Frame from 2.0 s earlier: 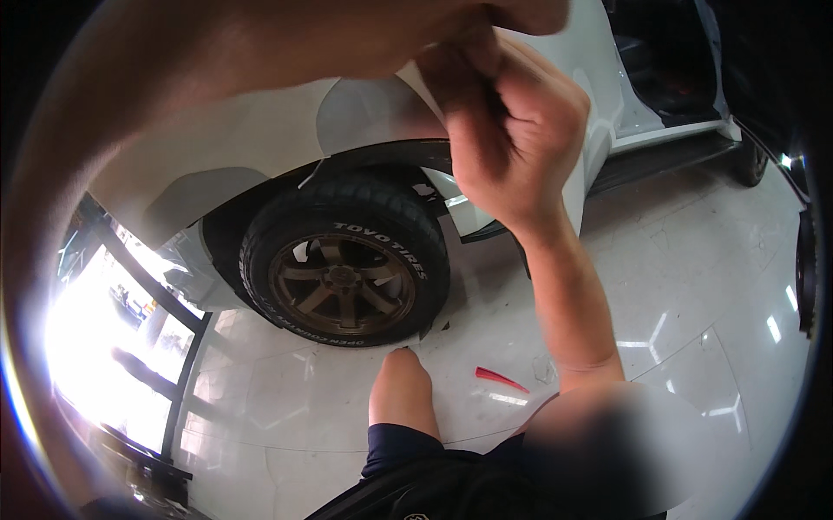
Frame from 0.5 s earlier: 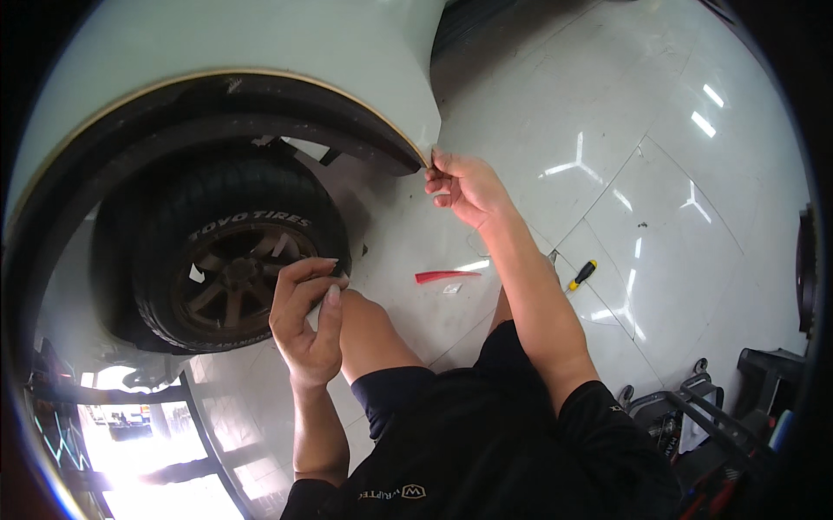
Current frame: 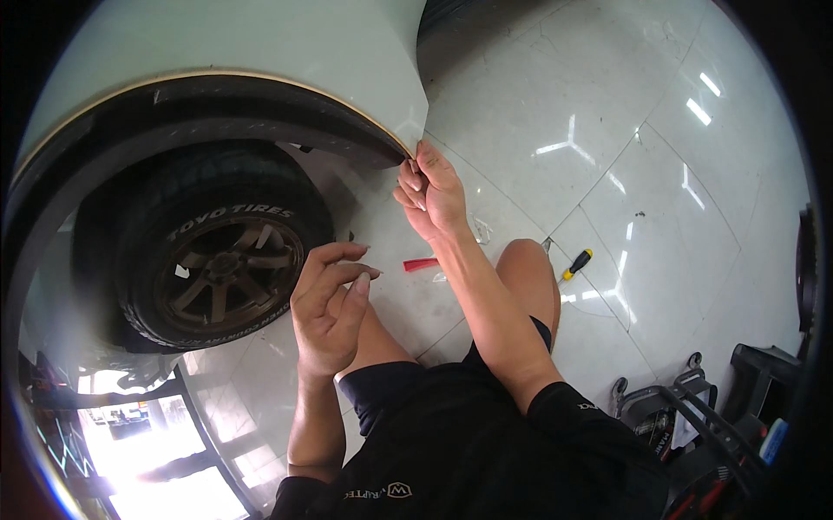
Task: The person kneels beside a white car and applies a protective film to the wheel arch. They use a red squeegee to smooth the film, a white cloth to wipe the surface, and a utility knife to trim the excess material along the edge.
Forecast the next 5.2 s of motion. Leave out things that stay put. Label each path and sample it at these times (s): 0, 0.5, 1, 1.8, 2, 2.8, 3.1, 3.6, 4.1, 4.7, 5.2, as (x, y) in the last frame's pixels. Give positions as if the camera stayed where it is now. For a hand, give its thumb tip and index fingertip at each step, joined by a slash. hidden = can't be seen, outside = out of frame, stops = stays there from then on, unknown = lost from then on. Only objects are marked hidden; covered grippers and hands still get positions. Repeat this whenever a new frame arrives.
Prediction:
white vinyl film strip: (415, 148) (417, 152) (418, 152) (426, 146) (428, 151) (431, 139) (425, 140) (420, 155) (416, 171) (420, 158) (426, 161)
left hand: (361, 283)/(370, 275) (392, 255)/(399, 240) (384, 275)/(387, 264) (406, 184)/(418, 182) (415, 160)/(433, 170) (420, 144)/(441, 144) (418, 149)/(435, 145) (428, 163)/(439, 171) (424, 180)/(437, 195) (425, 175)/(430, 183) (420, 180)/(442, 183)
right hand: (428, 140)/(420, 166) (422, 140)/(414, 167) (424, 143)/(422, 166) (431, 133)/(433, 158) (435, 142)/(432, 165) (436, 150)/(429, 163) (446, 141)/(444, 165) (421, 128)/(427, 160) (440, 151)/(450, 179) (428, 142)/(435, 169) (429, 124)/(431, 163)

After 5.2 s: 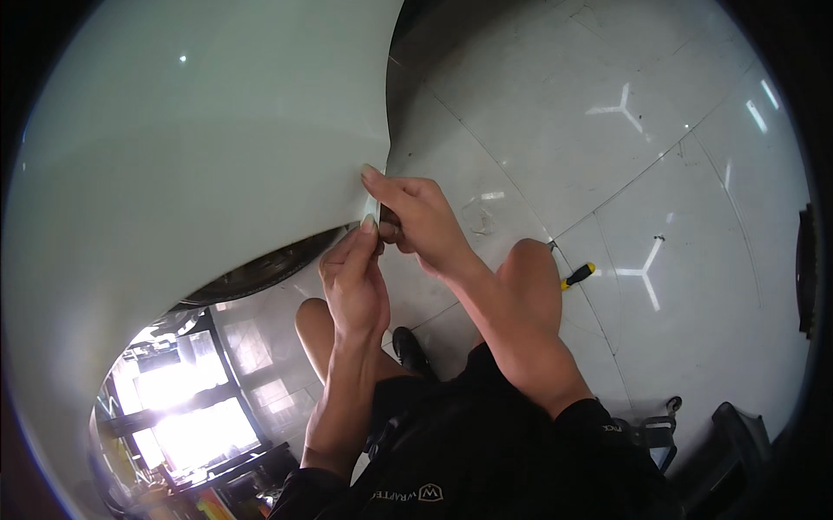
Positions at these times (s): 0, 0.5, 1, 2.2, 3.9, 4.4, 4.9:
white vinyl film strip: (371, 208) (382, 206) (378, 207) (362, 149) (387, 165) (412, 165) (400, 171)
gray utility knife: hidden hidden hidden hidden hidden outside (120, 440)
left hand: (365, 228)/(390, 227) (379, 226)/(403, 224) (362, 231)/(389, 234) (364, 169)/(379, 156) (391, 179)/(401, 172) (414, 180)/(422, 176) (406, 187)/(415, 184)
right hand: (371, 171)/(375, 211) (371, 174)/(368, 202) (371, 181)/(370, 211) (595, 333)/(595, 329) unknown

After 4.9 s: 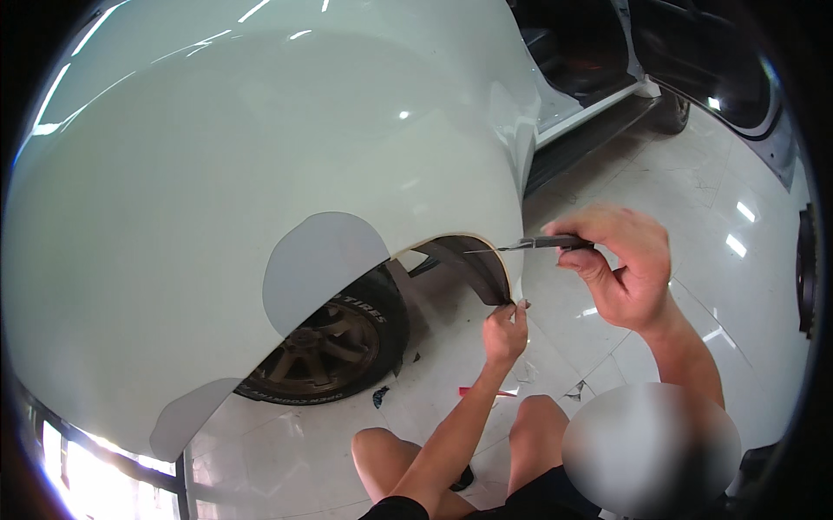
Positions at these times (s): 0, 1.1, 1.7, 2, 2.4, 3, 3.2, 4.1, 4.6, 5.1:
gray utility knife: (540, 243) (470, 212) (472, 208) (477, 202) (491, 207) (512, 236) (517, 251) (529, 293) (532, 299) (537, 299)
right hand: (558, 258)/(559, 229) (498, 211)/(495, 182) (505, 212)/(503, 187) (503, 210)/(507, 195) (511, 220)/(514, 209) (523, 250)/(525, 242) (524, 262)/(526, 255) (535, 301)/(534, 292) (541, 307)/(539, 300) (552, 305)/(551, 299)

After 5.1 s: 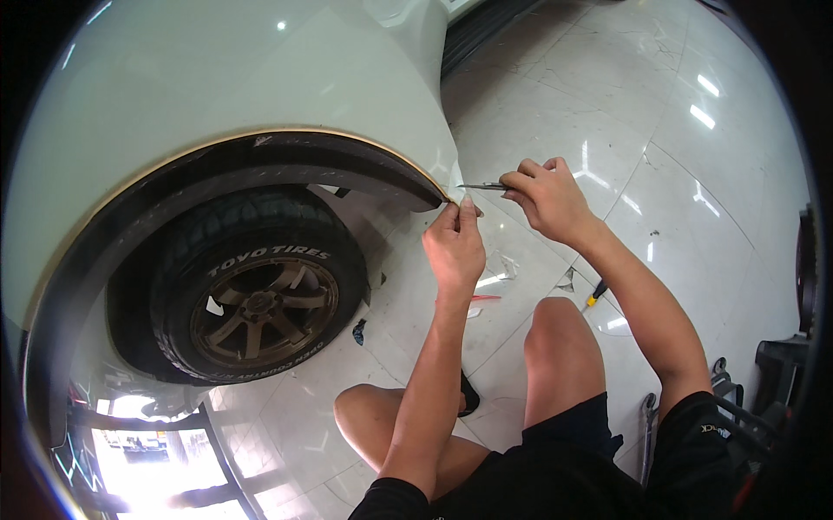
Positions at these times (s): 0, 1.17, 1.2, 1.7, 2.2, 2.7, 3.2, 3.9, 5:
white vinyl film strip: (461, 192) (452, 202) (451, 203) (449, 198) (458, 193) (455, 190) (456, 196) (469, 231) (484, 244)
gray utility knife: (492, 187) (587, 281) (588, 282) (598, 300) stops
left hand: (468, 201)/(474, 216) (461, 204)/(478, 221) (462, 204)/(478, 221) (449, 203)/(468, 221) (470, 204)/(484, 227) (433, 196)/(463, 199) (440, 191)/(454, 182) (459, 227)/(463, 223) (429, 178)/(453, 179)
right hand: (512, 193)/(509, 186) (585, 286)/(589, 272) (576, 275)/(581, 264) (450, 183)/(453, 213) (459, 190)/(459, 206) (464, 192)/(459, 208) (466, 208)/(469, 229) (436, 177)/(444, 208) (524, 195)/(508, 232)

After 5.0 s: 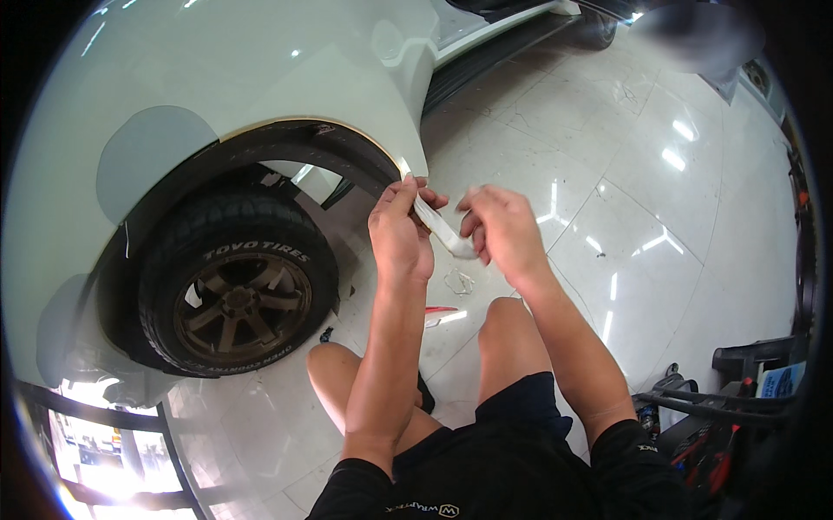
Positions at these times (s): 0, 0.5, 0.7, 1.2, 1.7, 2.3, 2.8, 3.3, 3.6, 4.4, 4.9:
white vinyl film strip: (439, 225) (431, 234) (434, 230) (417, 191) (434, 200) (424, 233) (390, 158) (376, 182) (358, 176) (345, 204) (333, 239)
left hand: (406, 179)/(421, 181) (427, 212)/(439, 220) (431, 223)/(445, 229) (378, 148)/(409, 145) (387, 168)/(407, 165) (408, 209)/(424, 216) (354, 134)/(399, 148) (339, 153)/(372, 149) (355, 188)/(386, 183) (416, 321)/(431, 310) (424, 378)/(424, 362)
right hand: (466, 191)/(456, 218) (402, 168)/(404, 190) (414, 180)/(415, 201) (422, 197)/(420, 221) (445, 182)/(442, 216) (376, 158)/(400, 188) (400, 186)/(411, 201) (424, 185)/(456, 214) (363, 129)/(391, 177) (383, 264)/(406, 285) (379, 349)/(406, 350)

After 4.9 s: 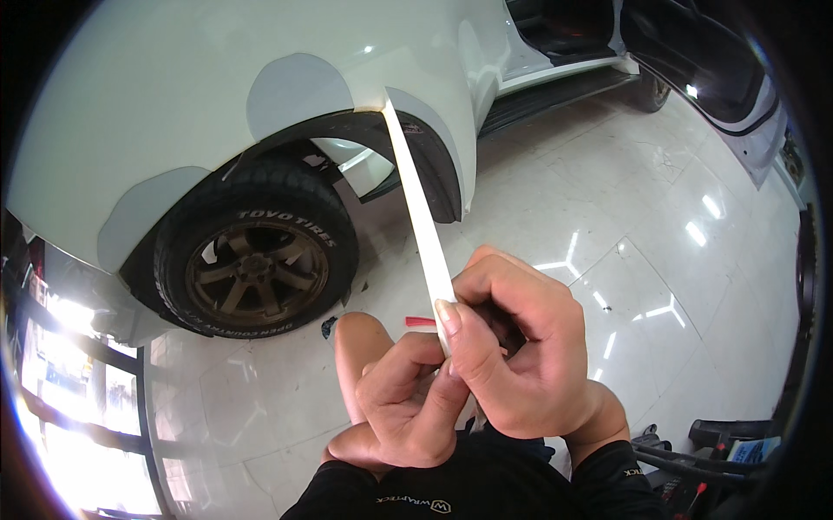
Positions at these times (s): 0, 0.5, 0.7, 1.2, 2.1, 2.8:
white vinyl film strip: (422, 221) (413, 249) (406, 262) (384, 271) hidden hidden
left hand: (461, 359)/(463, 347) (462, 407)/(459, 392) (460, 430)/(457, 409) (447, 428)/(448, 403) (402, 427)/(387, 390) (371, 121)/(358, 92)
right hand: (451, 315)/(466, 324) (443, 374)/(452, 368) (441, 390)/(447, 380) (424, 405)/(436, 397) (390, 453)/(396, 438) (553, 409)/(558, 407)

